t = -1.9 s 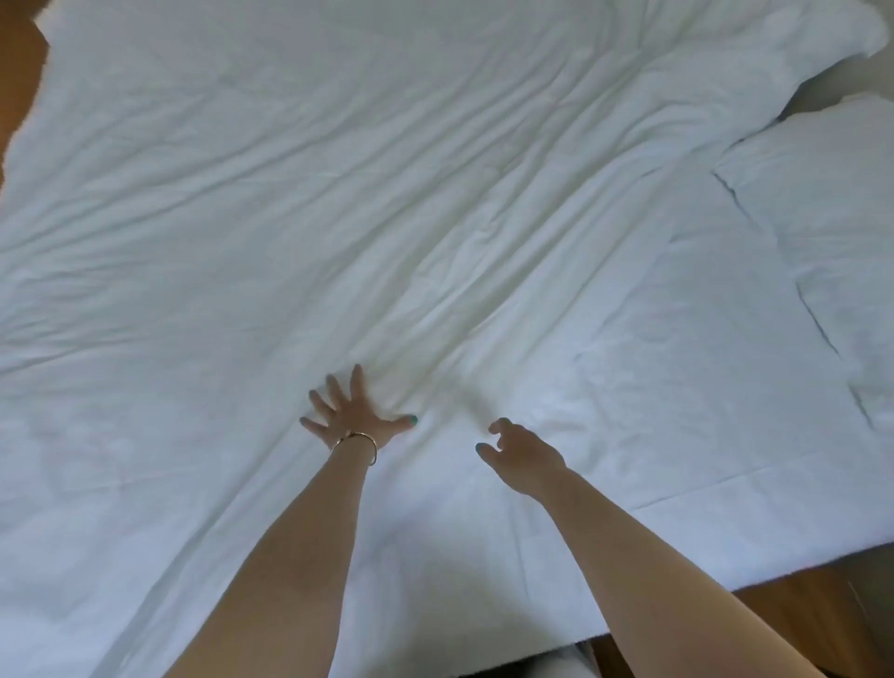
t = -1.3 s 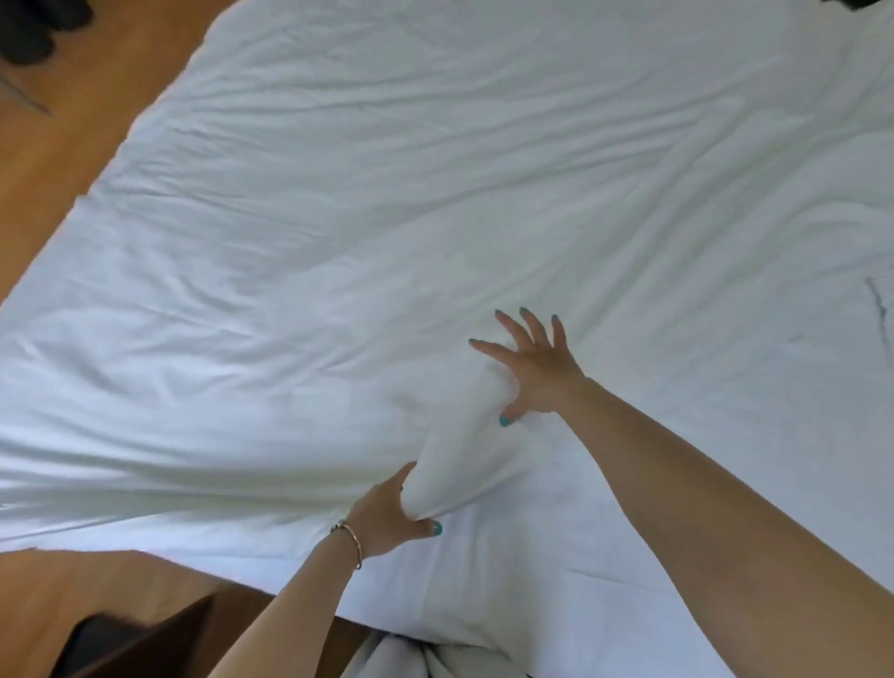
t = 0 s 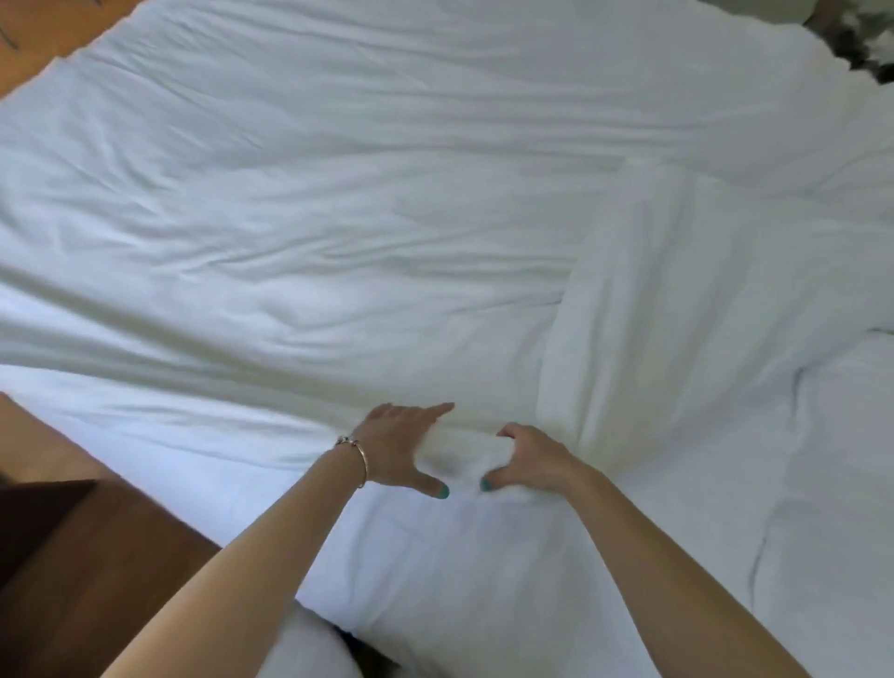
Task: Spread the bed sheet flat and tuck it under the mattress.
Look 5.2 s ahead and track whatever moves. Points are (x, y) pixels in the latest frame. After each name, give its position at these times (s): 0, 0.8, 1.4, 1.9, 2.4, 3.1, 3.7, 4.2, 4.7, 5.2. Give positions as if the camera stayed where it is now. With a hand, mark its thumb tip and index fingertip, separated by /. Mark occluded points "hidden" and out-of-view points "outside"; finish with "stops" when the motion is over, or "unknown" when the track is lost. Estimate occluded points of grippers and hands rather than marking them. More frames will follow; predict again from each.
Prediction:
white bed sheet: (405, 217) (417, 259) (512, 272) (626, 304) (692, 314) (770, 362) (816, 435) (836, 592) (850, 593) outside
left hand: (447, 495)/(450, 405) (466, 565)/(478, 521) (665, 535)/(643, 487) (741, 467)/(658, 422) (804, 535)/(838, 470) outside/(804, 667) outside/(795, 625) outside outside outside
right hand: (473, 490)/(489, 446) (614, 504)/(617, 466) (664, 540)/(688, 510) (749, 581)/(765, 523) (845, 505)/outside outside outside outside outside outside

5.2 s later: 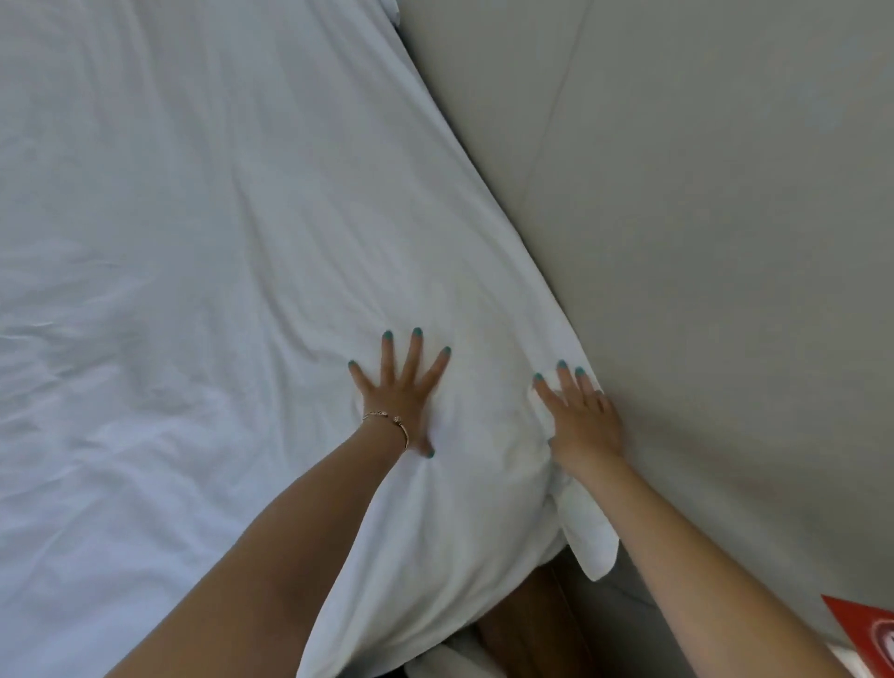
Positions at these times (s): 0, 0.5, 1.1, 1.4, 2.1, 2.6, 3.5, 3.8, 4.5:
white bed sheet: (223, 308) (247, 304) (272, 335) (252, 370) (242, 399) (195, 420) outside outside outside
left hand: (438, 454)/(442, 346) (453, 398)/(412, 312) (412, 549)/(400, 446) (403, 549)/(389, 456) (572, 672)/(564, 535) outside/(577, 582) (181, 651)/(192, 587) outside outside
right hand: (557, 431)/(545, 374) (477, 366)/(493, 317) (570, 513)/(620, 482) (558, 497)/(596, 502) (708, 557)/(694, 496) outside/(673, 567) (459, 335)/(412, 343) (300, 432)/(292, 341) (200, 9)/outside

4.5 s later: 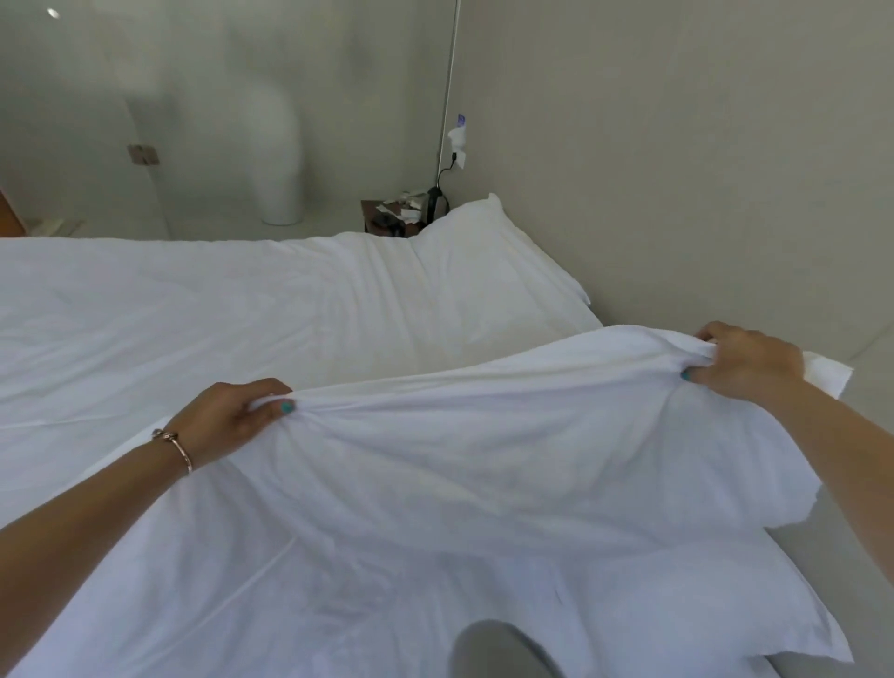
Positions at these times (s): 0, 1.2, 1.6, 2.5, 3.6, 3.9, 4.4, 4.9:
white bed sheet: (349, 405) (444, 322) (458, 326) (418, 359) (516, 307) (521, 285) (543, 326) (558, 345)
left hand: (294, 403)/(299, 399) (450, 348)/(441, 323) (443, 311)/(444, 293) (432, 400)/(417, 384) (578, 336)/(592, 327) (557, 339)/(566, 329) (571, 311)/(580, 313) (559, 345)/(563, 328)
right hand: (683, 369)/(698, 350) (524, 335)/(544, 300) (546, 300)/(556, 279) (513, 342)/(520, 331) (597, 358)/(614, 357) (602, 359)/(614, 365) (637, 378)/(645, 395) (640, 398)/(648, 412)

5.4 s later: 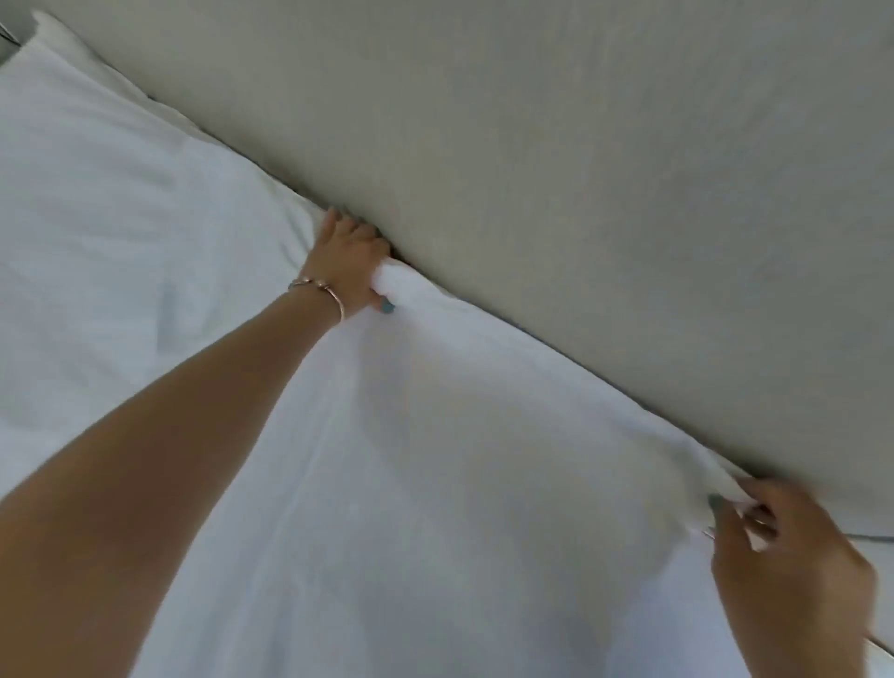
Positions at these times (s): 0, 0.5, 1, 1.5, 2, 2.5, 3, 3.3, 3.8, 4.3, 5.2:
white bed sheet: (335, 419) (234, 385) (8, 618) outside outside outside outside outside outside (3, 639) outside
left hand: (382, 314)/(376, 265) (390, 318)/(338, 279) (165, 599)/(154, 542) outside outside outside outside outside outside outside outside
right hand: (726, 501)/(692, 486) (524, 485)/(546, 423) (248, 516)/(263, 454) outside outside outside outside outside (54, 610)/(64, 551) (90, 585)/(89, 533) outside

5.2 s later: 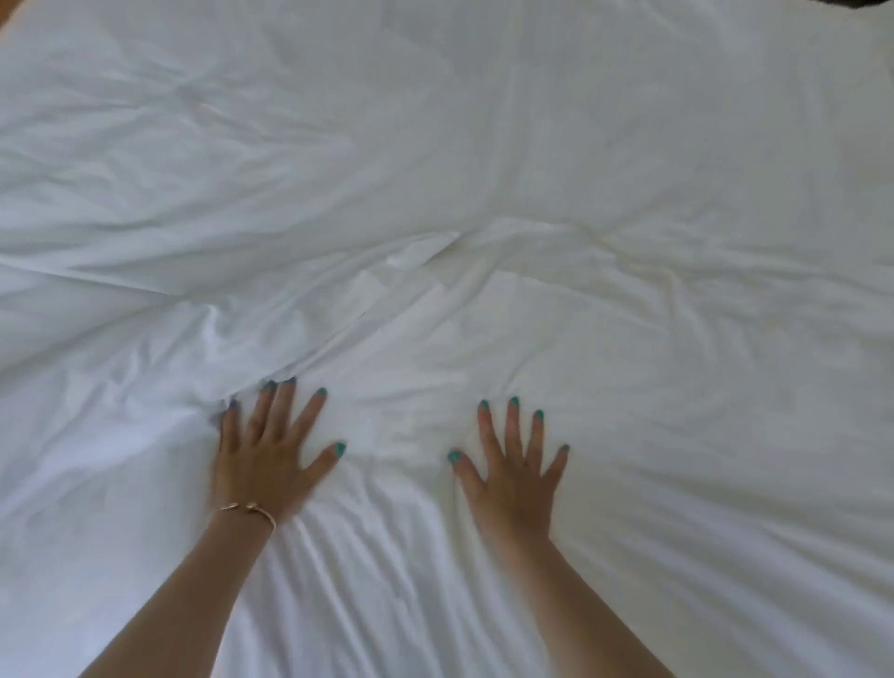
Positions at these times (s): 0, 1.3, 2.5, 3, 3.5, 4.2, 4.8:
white bed sheet: (447, 335) (379, 385) (215, 260) (260, 245) (135, 288) outside (2, 248)
left hand: (337, 448)/(316, 399) (343, 435)/(326, 383) outside (184, 276)/(174, 233) outside outside outside
right hand: (456, 457)/(483, 409) (466, 442)/(485, 399) (232, 271)/(256, 204) (265, 298)/(288, 248) (241, 293)/(267, 259) outside outside

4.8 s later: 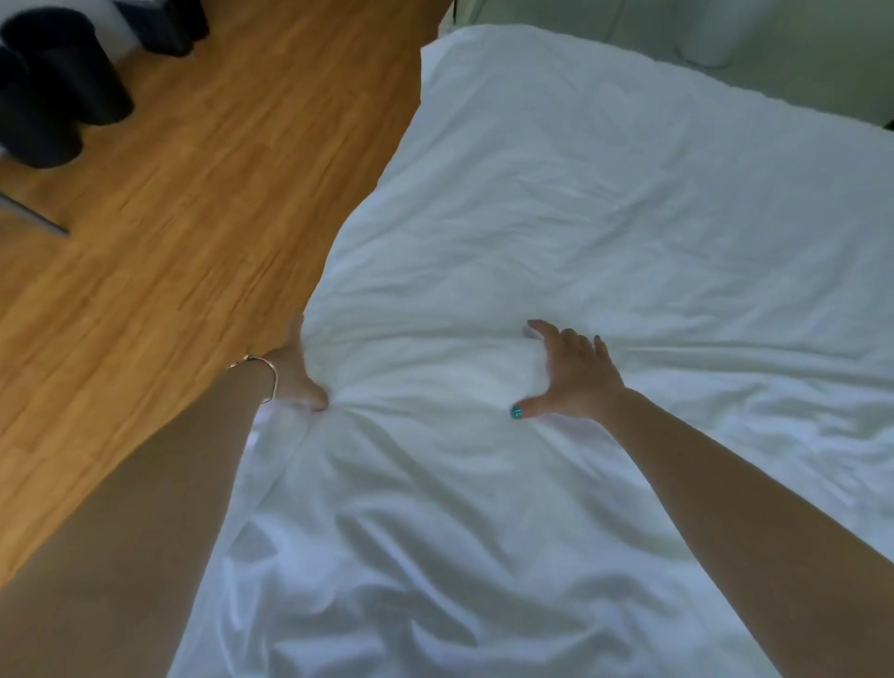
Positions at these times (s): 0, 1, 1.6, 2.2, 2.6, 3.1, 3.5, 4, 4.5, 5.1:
white bed sheet: (573, 363) (562, 319) (519, 299) (565, 310) (608, 332) (660, 329) (663, 333) (667, 309) (663, 318) (649, 367)
left hand: (326, 408)/(299, 315) (459, 336)/(443, 287) (278, 324)/(247, 316) (455, 355)/(436, 312) (460, 344)/(440, 304) (616, 313)/(604, 269) (618, 301)/(604, 297) (643, 322)/(623, 279) (625, 381)/(595, 340) (633, 401)/(612, 347)
right hand: (515, 408)/(534, 320) (485, 356)/(509, 300) (484, 355)/(507, 302) (481, 362)/(509, 303) (480, 352)/(507, 298) (686, 352)/(716, 323) (699, 333)/(704, 332) (671, 322)/(693, 290) (665, 322)/(683, 294) (631, 485)/(657, 460)

